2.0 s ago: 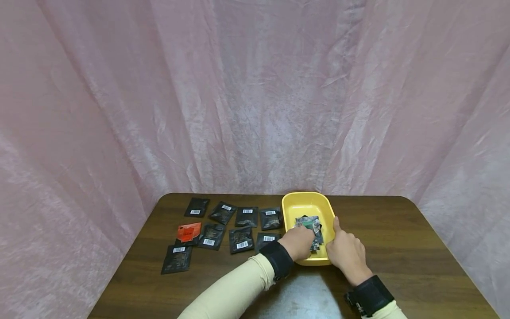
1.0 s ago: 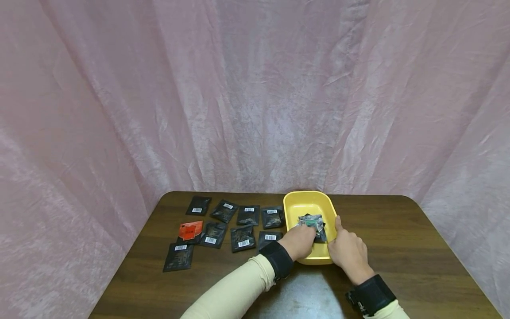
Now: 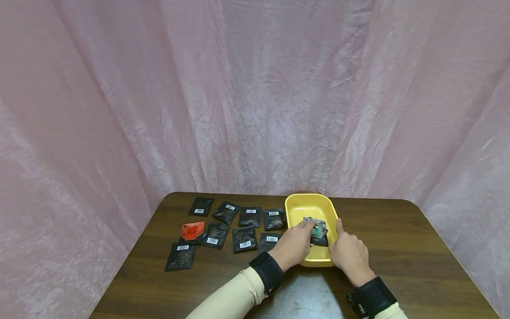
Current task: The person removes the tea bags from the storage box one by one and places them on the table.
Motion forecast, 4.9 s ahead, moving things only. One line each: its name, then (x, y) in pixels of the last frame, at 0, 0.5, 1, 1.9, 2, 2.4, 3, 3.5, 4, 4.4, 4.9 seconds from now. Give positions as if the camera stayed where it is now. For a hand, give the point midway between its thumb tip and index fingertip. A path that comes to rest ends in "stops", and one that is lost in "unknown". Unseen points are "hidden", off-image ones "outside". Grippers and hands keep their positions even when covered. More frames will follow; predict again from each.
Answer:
floral tea bag with green label: (311, 222) (277, 228) (217, 248) (211, 262) (210, 261) (208, 263) (207, 264) (207, 262) stops
left hand: (309, 228) (271, 230) (214, 248) (203, 265) (202, 267) (203, 268) (208, 269) (209, 268) (232, 252) (280, 240) (310, 240)

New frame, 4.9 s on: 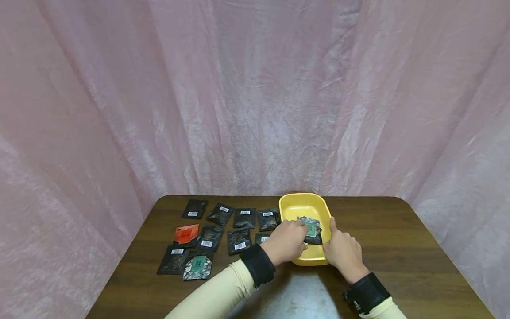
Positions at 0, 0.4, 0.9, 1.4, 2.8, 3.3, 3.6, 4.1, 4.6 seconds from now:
silver and black tea bag with green label: (312, 231) (314, 232) (314, 229) (314, 229) (316, 226) (305, 220) (276, 232) (246, 256) (241, 266)
left hand: (304, 239) (311, 236) (308, 236) (307, 236) (309, 226) (296, 220) (268, 233) (238, 255) (232, 268)

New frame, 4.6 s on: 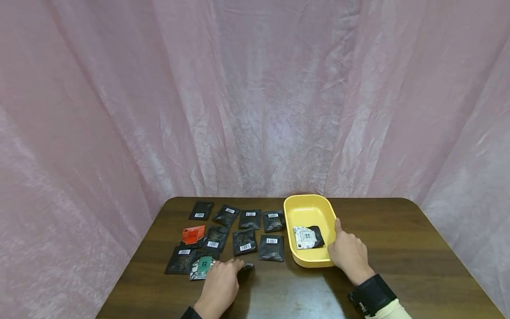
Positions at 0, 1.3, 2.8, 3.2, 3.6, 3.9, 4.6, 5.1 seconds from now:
white and black tea bag: (308, 237) (308, 237) (308, 237) (317, 237) (317, 237) (319, 236) (316, 231) (315, 229)
left hand: (237, 269) (246, 279) (302, 243) (315, 232) (312, 238) (312, 241) (309, 241) (308, 243)

